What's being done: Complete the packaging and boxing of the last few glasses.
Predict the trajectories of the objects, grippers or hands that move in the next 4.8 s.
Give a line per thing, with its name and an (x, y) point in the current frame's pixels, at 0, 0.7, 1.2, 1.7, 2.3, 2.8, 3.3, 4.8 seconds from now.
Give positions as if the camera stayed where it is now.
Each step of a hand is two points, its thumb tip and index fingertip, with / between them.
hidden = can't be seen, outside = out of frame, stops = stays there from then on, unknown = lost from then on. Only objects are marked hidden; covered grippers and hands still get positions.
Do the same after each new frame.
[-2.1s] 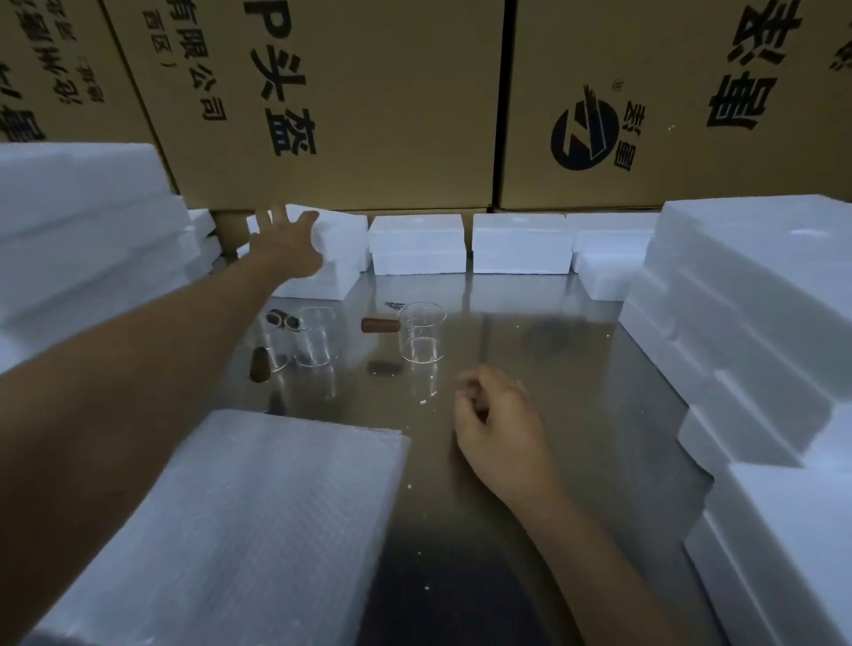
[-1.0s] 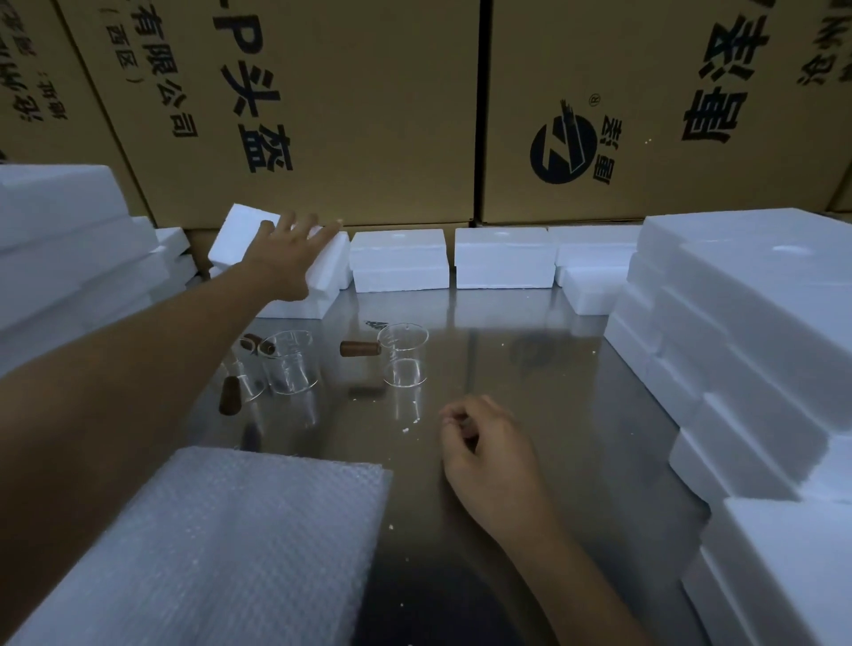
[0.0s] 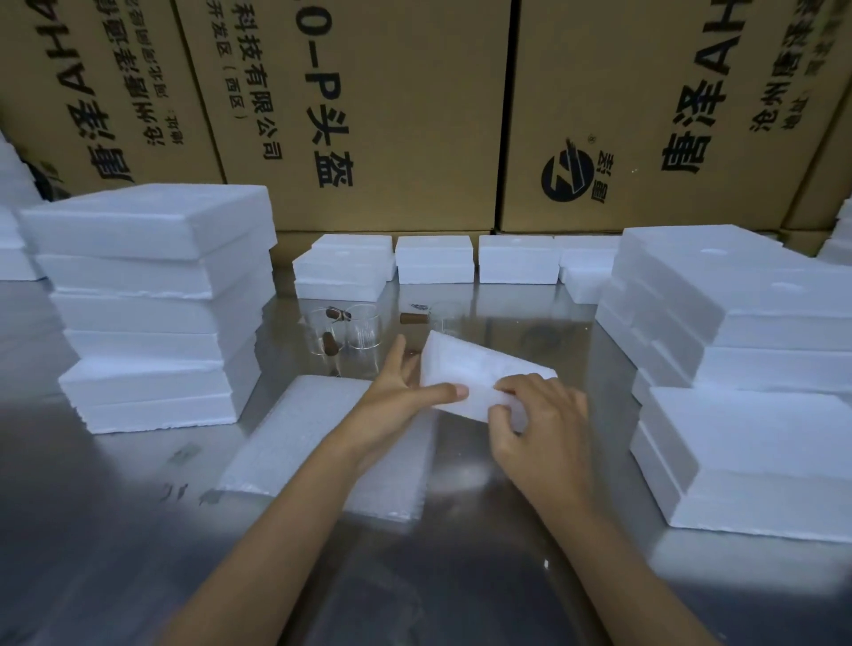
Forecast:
white foam box base: (485, 380) (515, 406) stops
glass cup with wooden handle: (446, 320) (416, 325) (437, 319) (424, 315) (398, 383) (412, 365) (396, 383) (386, 371)
bubble wrap sheet: (333, 446) (333, 446) (319, 429) (348, 415) (346, 407) (376, 372) (390, 378) (401, 368)
left hand: (467, 393)/(426, 335) (364, 386)/(359, 369) (382, 404)/(370, 418) (350, 374)/(364, 381) (387, 355)/(392, 375) (345, 305)/(319, 264) (379, 340)/(392, 333) (387, 325)/(397, 320)
right hand: (506, 408)/(497, 394) (402, 314)/(413, 295) (429, 327)/(428, 334) (449, 344)/(440, 343) (414, 388)/(406, 393) (449, 379)/(435, 381) (448, 380)/(431, 388) (465, 353)/(450, 357)

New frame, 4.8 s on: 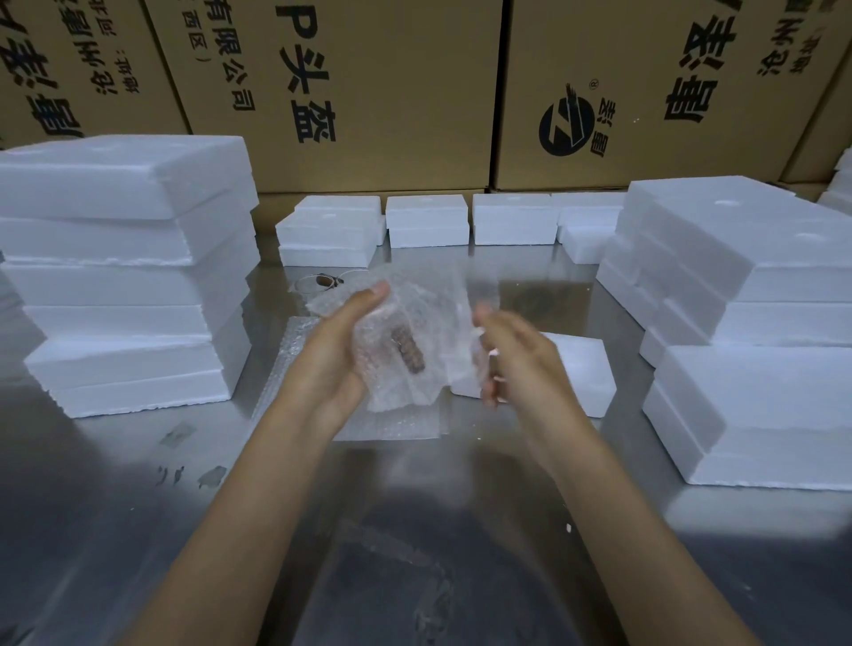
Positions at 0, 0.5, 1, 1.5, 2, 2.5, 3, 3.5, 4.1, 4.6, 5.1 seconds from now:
white foam box base: (552, 370) (552, 370) (552, 370) (552, 370) (552, 370) (526, 361) (517, 371) (536, 369) (495, 330) (500, 325) (525, 339)
glass cup with wooden handle: (393, 340) (430, 350) (457, 382) (444, 385) (436, 389) (443, 352) (500, 330) (504, 341) (479, 312) stops
bubble wrap sheet: (410, 336) (457, 341) (466, 362) (449, 371) (436, 392) (454, 344) (507, 327) (510, 338) (483, 308) stops
white foam box lid: (325, 230) (325, 230) (325, 230) (325, 230) (325, 230) (325, 230) (325, 230) (325, 230) (327, 226) (329, 216) (446, 202)
left hand: (394, 289)/(404, 284) (423, 311)/(436, 295) (467, 375)/(444, 363) (448, 379)/(449, 346) (440, 375)/(451, 378) (458, 365)/(431, 339) (500, 336)/(496, 281) (505, 351)/(498, 300) (377, 248)/(385, 217) (367, 234)/(373, 211) (476, 236)/(505, 175)
right hand: (478, 317)/(463, 322) (464, 320)/(463, 321) (492, 354)/(515, 378) (462, 373)/(466, 400) (465, 374)/(458, 398) (566, 358)/(584, 327) (565, 360)/(572, 326) (567, 354)/(568, 322) (531, 324)/(537, 299) (531, 323)/(535, 296) (577, 283)/(554, 282)

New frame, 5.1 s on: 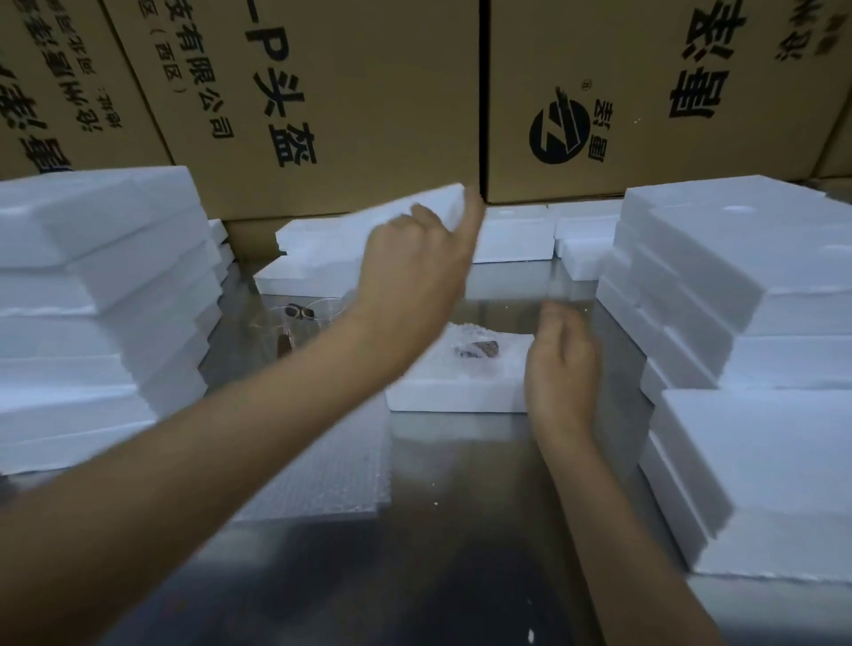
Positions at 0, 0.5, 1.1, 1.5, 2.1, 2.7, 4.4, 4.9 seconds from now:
white foam box base: (461, 378) (461, 378) (461, 378) (461, 378) (461, 378) (456, 391) outside (803, 413)
white foam box lid: (393, 226) (485, 323) (464, 326) (458, 330) (472, 318) (469, 332) outside (846, 349)
left hand: (431, 262)/(459, 192) (477, 314)/(459, 269) (387, 309)/(385, 311) (397, 320)/(386, 306) (403, 310)/(408, 303) (405, 324)/(406, 316) outside/(809, 328) outside/(786, 295)
right hand: (553, 313)/(529, 310) (553, 325)/(536, 323) (545, 319)/(534, 331) (534, 326)/(519, 325) (540, 307)/(530, 292) (530, 323)/(517, 319) outside outside

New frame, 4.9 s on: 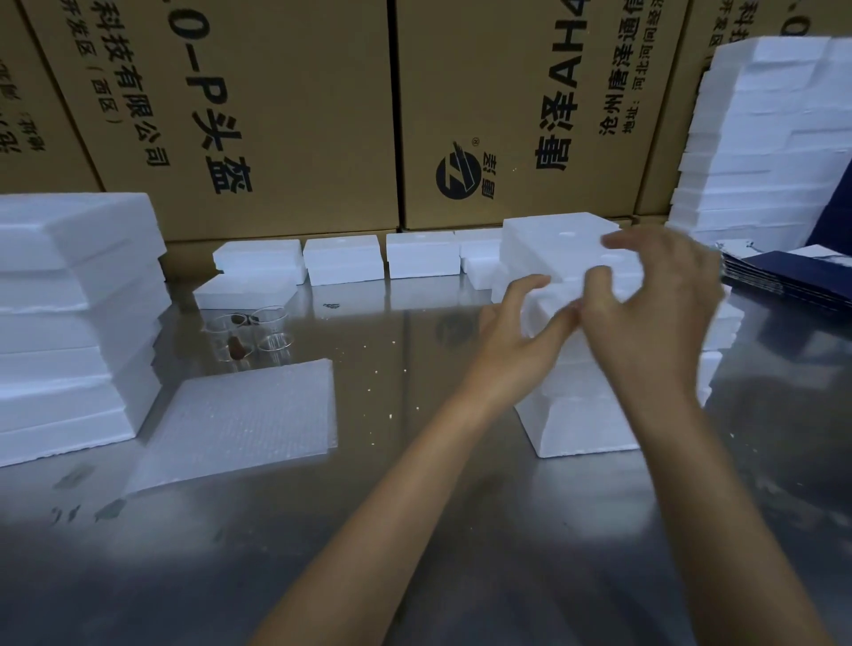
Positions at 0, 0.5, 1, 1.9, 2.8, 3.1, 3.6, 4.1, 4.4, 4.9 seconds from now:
white foam box base: (245, 292) (245, 292) (245, 292) (249, 286) (386, 343) (396, 382) (404, 375) stops
glass cup with wooden handle: (232, 338) (232, 338) (232, 338) (232, 338) (232, 338) (232, 338) (232, 338) (264, 327) (305, 310) (316, 345)
bubble wrap sheet: (240, 424) (240, 424) (240, 424) (240, 424) (240, 424) (240, 424) (240, 424) (241, 427) (242, 423) (264, 382)
left hand: (578, 302)/(557, 276) (398, 366)/(402, 351) (341, 341)/(350, 333) (267, 307)/(300, 274) (356, 380)/(336, 332) (353, 412)/(326, 361) (306, 406)/(304, 379) (295, 379)/(286, 373) (308, 385)/(288, 393) (254, 329)/(266, 329)
right hand: (610, 270)/(608, 240) (396, 353)/(392, 329) (382, 373)/(375, 371) (360, 326)/(359, 340) (444, 332)/(461, 323) (444, 372)/(461, 346) (231, 338)/(251, 355) (240, 331)/(253, 339) (321, 317)/(334, 351) (337, 366)/(338, 387)

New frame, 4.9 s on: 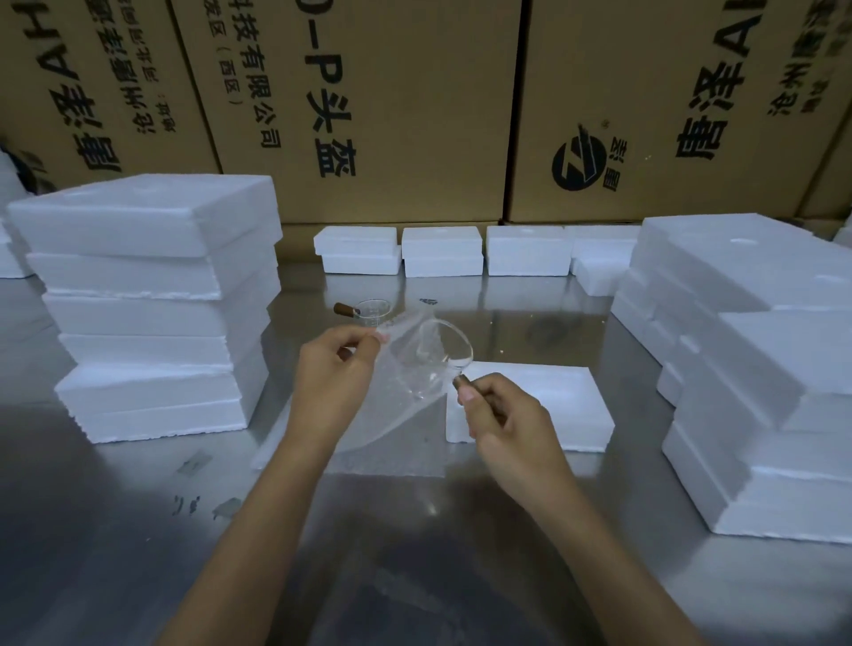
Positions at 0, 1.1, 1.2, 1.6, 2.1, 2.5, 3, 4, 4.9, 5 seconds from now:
white foam box base: (535, 404) (535, 404) (535, 404) (535, 404) (535, 404) (535, 404) (535, 404) (535, 404) (508, 425) (508, 424)
glass cup with wooden handle: (437, 354) (447, 384) (448, 385) (402, 357) (493, 399) (507, 418) (491, 427) (480, 438) (473, 395) (472, 393)
bubble wrap sheet: (373, 386) (472, 381) (473, 383) (421, 337) (510, 377) (517, 401) (507, 404) (482, 441) (474, 392) (473, 390)
left hand: (374, 331)/(386, 332) (460, 351)/(446, 335) (468, 355)/(450, 337) (394, 311)/(417, 300) (491, 417)/(480, 377) (517, 440)/(507, 389) (481, 422)/(474, 412) (490, 431)/(488, 441) (480, 408)/(462, 354) (478, 408)/(462, 353)
right hand: (463, 385)/(462, 408) (481, 387)/(455, 389) (472, 389)/(447, 388) (565, 361)/(559, 336) (541, 347)/(536, 362) (544, 343)/(548, 378) (534, 396)/(528, 367) (512, 411)/(499, 444) (553, 408)/(555, 372) (556, 407)/(556, 372)

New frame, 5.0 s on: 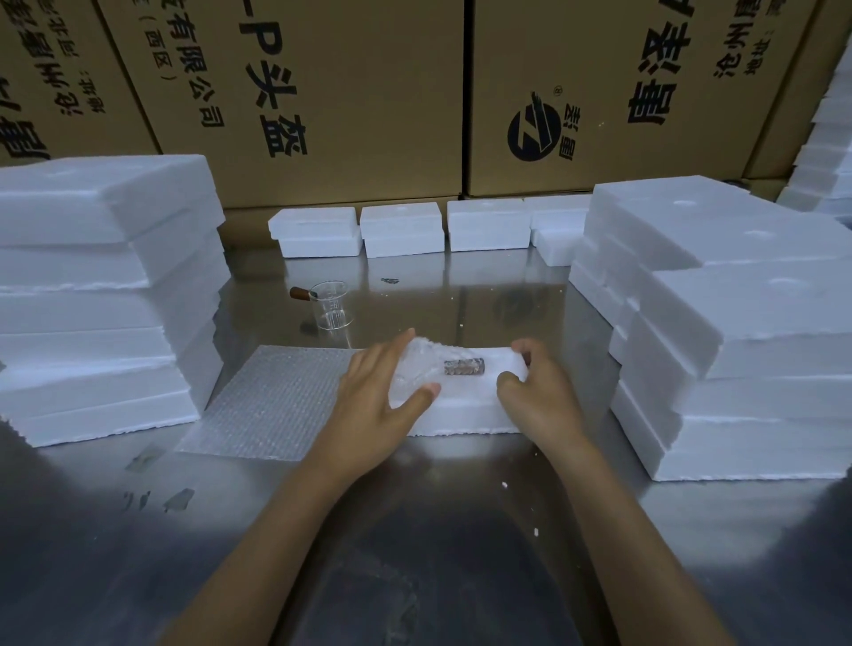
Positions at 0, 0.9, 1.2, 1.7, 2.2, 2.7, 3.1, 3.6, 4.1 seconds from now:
white foam box base: (463, 396) (448, 388) (448, 388) (448, 388) (448, 388) (448, 388) (470, 388) (494, 333) (489, 315)
white foam box lid: (556, 246) (566, 240) (570, 243) (537, 251) (481, 299) (457, 347) (483, 338) (502, 294) (502, 274)
left hand: (431, 382)/(414, 328) (550, 250)/(546, 226) (563, 260)/(554, 239) (514, 271)/(503, 243) (405, 333)/(430, 279) (404, 391)/(429, 326) (430, 368)/(448, 318) (467, 313)/(466, 273) (468, 300)/(469, 258)
right hand: (509, 375)/(510, 342) (541, 328)/(521, 325) (544, 328)/(527, 324) (542, 327)/(521, 322) (555, 324)/(530, 327) (519, 329)/(510, 326) (534, 324)/(544, 319) (488, 339)/(511, 281) (496, 340)/(506, 268)

